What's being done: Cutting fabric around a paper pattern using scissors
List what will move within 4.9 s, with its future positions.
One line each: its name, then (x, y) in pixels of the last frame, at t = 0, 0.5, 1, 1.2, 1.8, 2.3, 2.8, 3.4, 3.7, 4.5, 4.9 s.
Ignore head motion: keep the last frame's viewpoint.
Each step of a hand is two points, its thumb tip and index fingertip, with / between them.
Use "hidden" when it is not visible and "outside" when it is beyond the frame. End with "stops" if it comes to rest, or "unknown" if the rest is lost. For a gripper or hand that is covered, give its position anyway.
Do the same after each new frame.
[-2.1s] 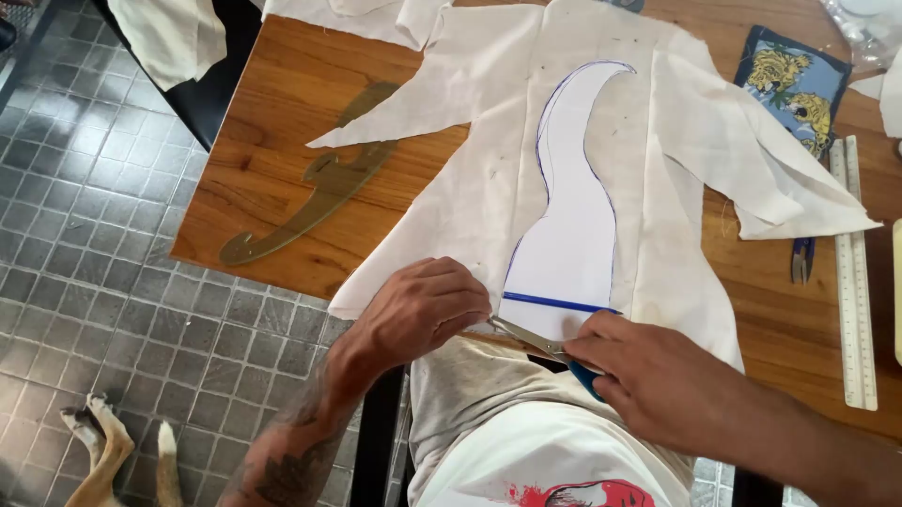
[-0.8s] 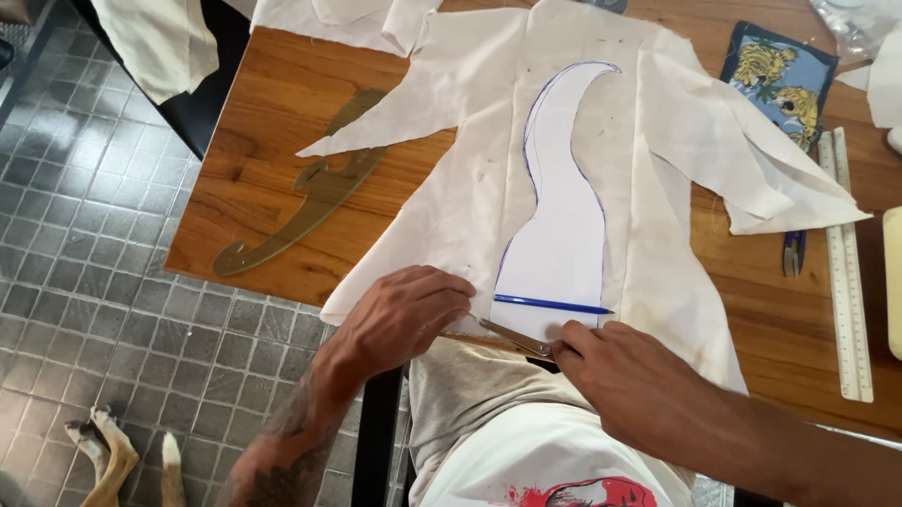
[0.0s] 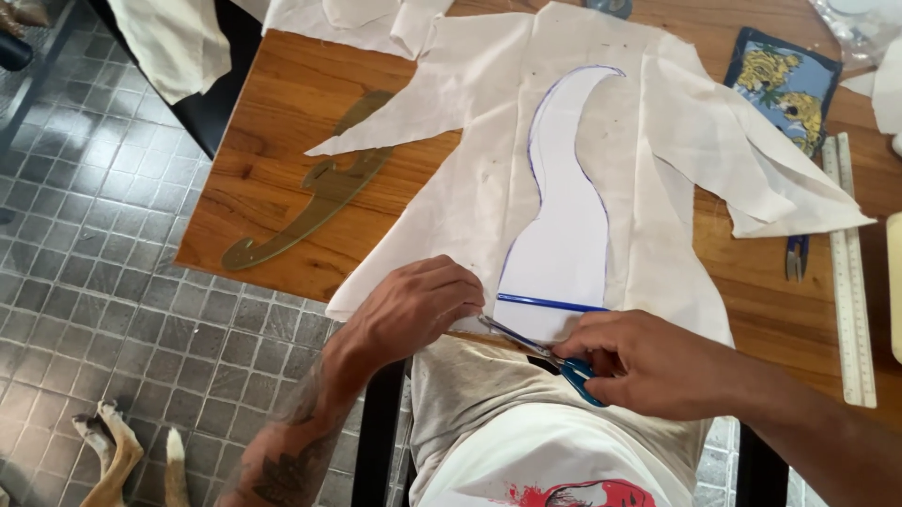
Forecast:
teal-handled scissors: (551, 358) (548, 359) (549, 360) (544, 357) (558, 364) (530, 349) (526, 357) (690, 267) (687, 274) stops
right hand: (585, 385)/(546, 366) (572, 384)/(554, 371) (578, 386)/(545, 362) (576, 387)/(541, 365) (593, 398)/(560, 362) (586, 423)/(552, 351) (569, 427)/(543, 361) (710, 312)/(700, 301) (580, 311)/(574, 297) (488, 312)/(499, 316) (487, 320)/(492, 319)

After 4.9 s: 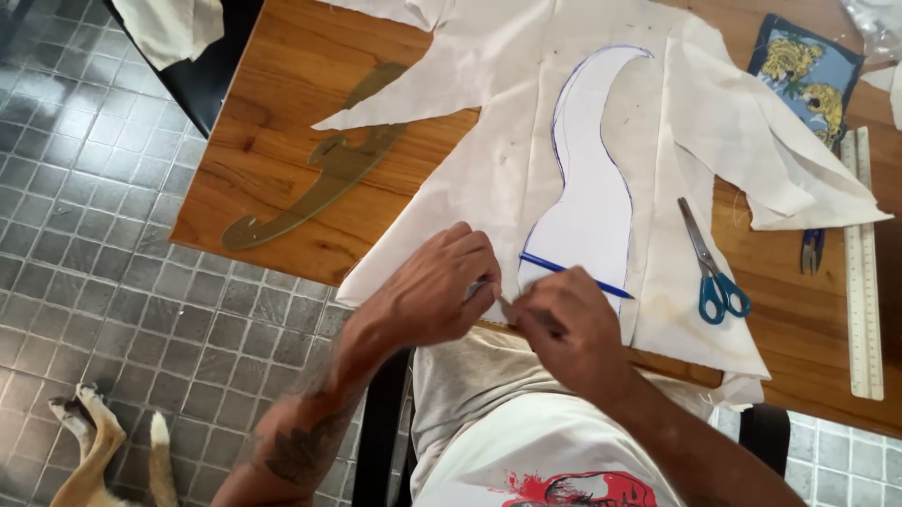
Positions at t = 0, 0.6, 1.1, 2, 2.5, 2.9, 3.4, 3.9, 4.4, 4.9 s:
small blue thread snips: (812, 251) (812, 251) (812, 251) (812, 251) (805, 279) (724, 456) (553, 323) (561, 259) (565, 257) (551, 279)
white fabric garment: (581, 183) (577, 183) (577, 178) (587, 164) (580, 171) (581, 167) (573, 187) (587, 176) (606, 165) (603, 159)
left hand: (502, 291)/(483, 290) (502, 265)/(473, 276) (510, 294)/(503, 283) (504, 286)/(505, 281) (500, 279)/(506, 260) (501, 282)/(506, 277) (507, 273)/(505, 264) (511, 267)/(510, 252) (516, 259)/(512, 252) (514, 254)/(512, 258)
right hand: (506, 309)/(512, 308) (518, 288)/(519, 292) (531, 283)/(526, 290) (748, 246)/(754, 245) (808, 315)/(810, 316) (735, 450)/(701, 425) (528, 345)/(545, 276) (531, 255)/(529, 261) (552, 265)/(564, 235) (542, 295)/(552, 263)

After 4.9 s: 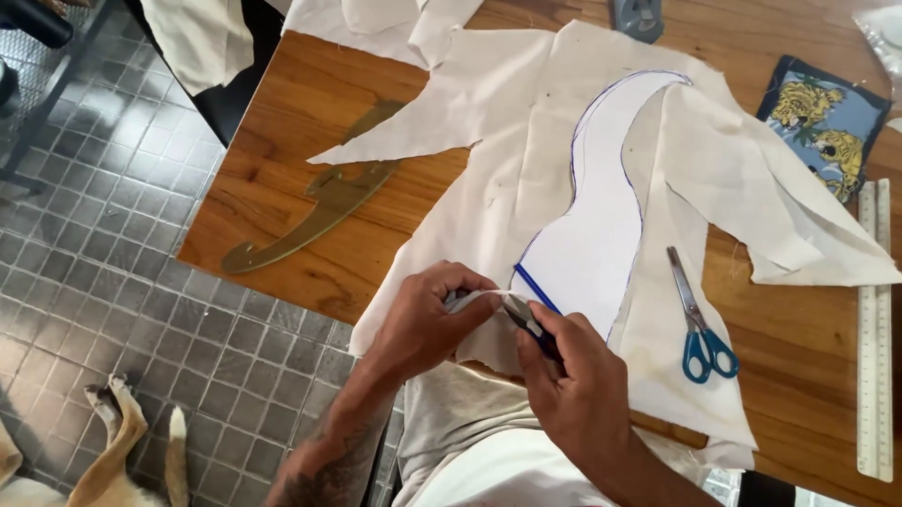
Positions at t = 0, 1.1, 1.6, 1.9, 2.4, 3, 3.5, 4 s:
small blue thread snips: (530, 323) (534, 325) (532, 322) (531, 324) (528, 321) (533, 324) (533, 311) (538, 304)
left hand: (496, 295)/(496, 298) (497, 305)/(498, 301) (490, 304)/(498, 298) (491, 301)/(498, 299) (493, 304)/(497, 299) (496, 301)/(496, 299) (499, 306)/(501, 303) (498, 323)/(500, 313)
right hand: (521, 339)/(535, 305) (526, 335)/(534, 308) (525, 335)/(533, 306) (526, 335)/(533, 307) (522, 334)/(531, 305) (528, 329)/(531, 304) (522, 317)/(517, 300) (517, 307)/(514, 327)

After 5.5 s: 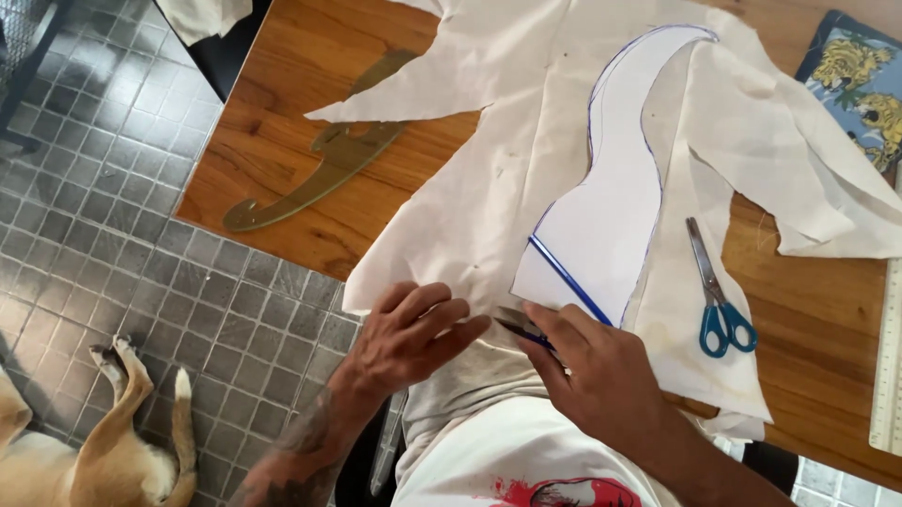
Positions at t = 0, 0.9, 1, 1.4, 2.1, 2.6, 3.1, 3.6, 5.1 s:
small blue thread snips: (524, 328) (503, 336) (503, 336) (508, 334) (496, 354) (517, 359) (514, 349) (494, 339) (519, 320)
white fabric garment: (606, 176) (606, 175) (606, 176) (607, 177) (607, 180) (602, 198) (602, 193) stops
left hand: (472, 317)/(482, 316) (458, 324)/(474, 320) (459, 319)/(473, 319) (460, 321)/(471, 319) (448, 312)/(460, 315) (447, 328)/(450, 328) (465, 332)/(469, 328) (464, 329)/(466, 326) (467, 328)/(471, 318)
right hand: (521, 343)/(525, 303) (503, 349)/(505, 318) (503, 349)/(504, 318) (508, 346)/(510, 315) (499, 365)/(496, 333) (496, 371)/(496, 327) (509, 370)/(529, 336) (492, 353)/(507, 330) (507, 339)/(529, 309)

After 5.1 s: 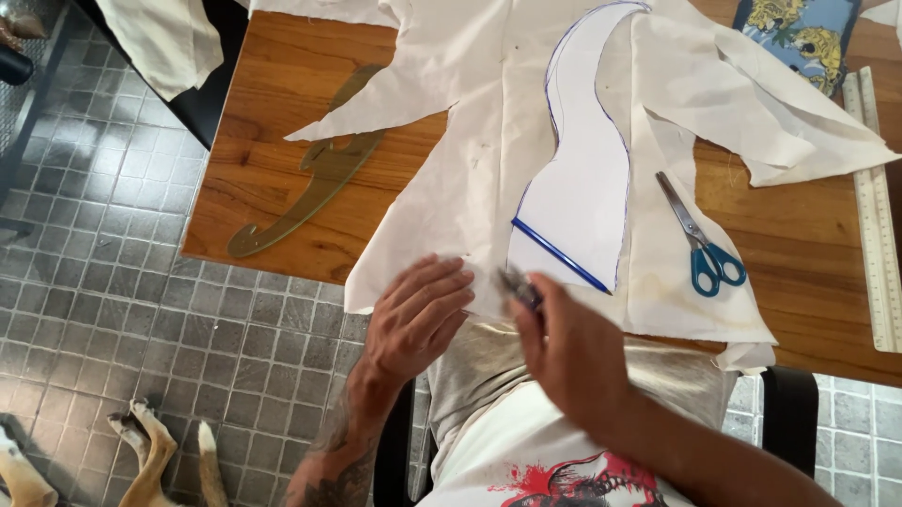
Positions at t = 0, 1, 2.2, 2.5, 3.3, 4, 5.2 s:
small blue thread snips: (520, 290) (617, 151) (607, 117) (588, 172) (532, 343) (532, 332) (536, 333)
blue pen: (561, 256) (626, 187) (657, 189) (672, 152) stops
left hand: (472, 304)/(474, 293) (502, 306)/(482, 288) (472, 268)/(471, 278) (485, 283)/(481, 297) (490, 296)/(546, 303) (498, 294)/(527, 332) (508, 299)/(498, 352)
right hand: (512, 308)/(528, 278) (601, 168)/(631, 163) (606, 138)/(622, 137) (675, 166)/(620, 210) (531, 334)/(506, 353) (537, 332)/(522, 355) (541, 331)/(528, 354)

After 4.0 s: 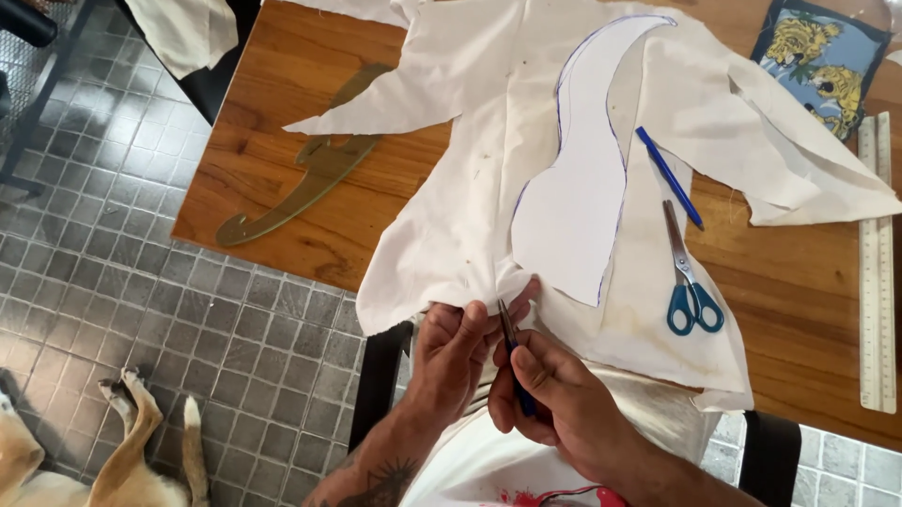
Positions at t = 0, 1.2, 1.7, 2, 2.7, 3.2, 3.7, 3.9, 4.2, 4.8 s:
small blue thread snips: (512, 346) (516, 348) (516, 344) (517, 342) (517, 336) (524, 326) (520, 348) (519, 352) (514, 348) (512, 341)
left hand: (479, 305)/(506, 346) (490, 312)/(475, 364) (492, 309)/(495, 358) (497, 309)/(537, 295) (490, 307)/(533, 294) (494, 293)/(534, 318) (490, 299)/(513, 333) (491, 301)/(518, 337) (495, 296)/(484, 351) (498, 295)/(476, 355)
right hand: (516, 347)/(499, 369) (521, 347)/(507, 368) (518, 342)/(506, 363) (518, 341)/(508, 360) (516, 341)/(507, 353) (523, 331)/(510, 346) (526, 339)/(508, 348) (522, 351)/(497, 359) stops

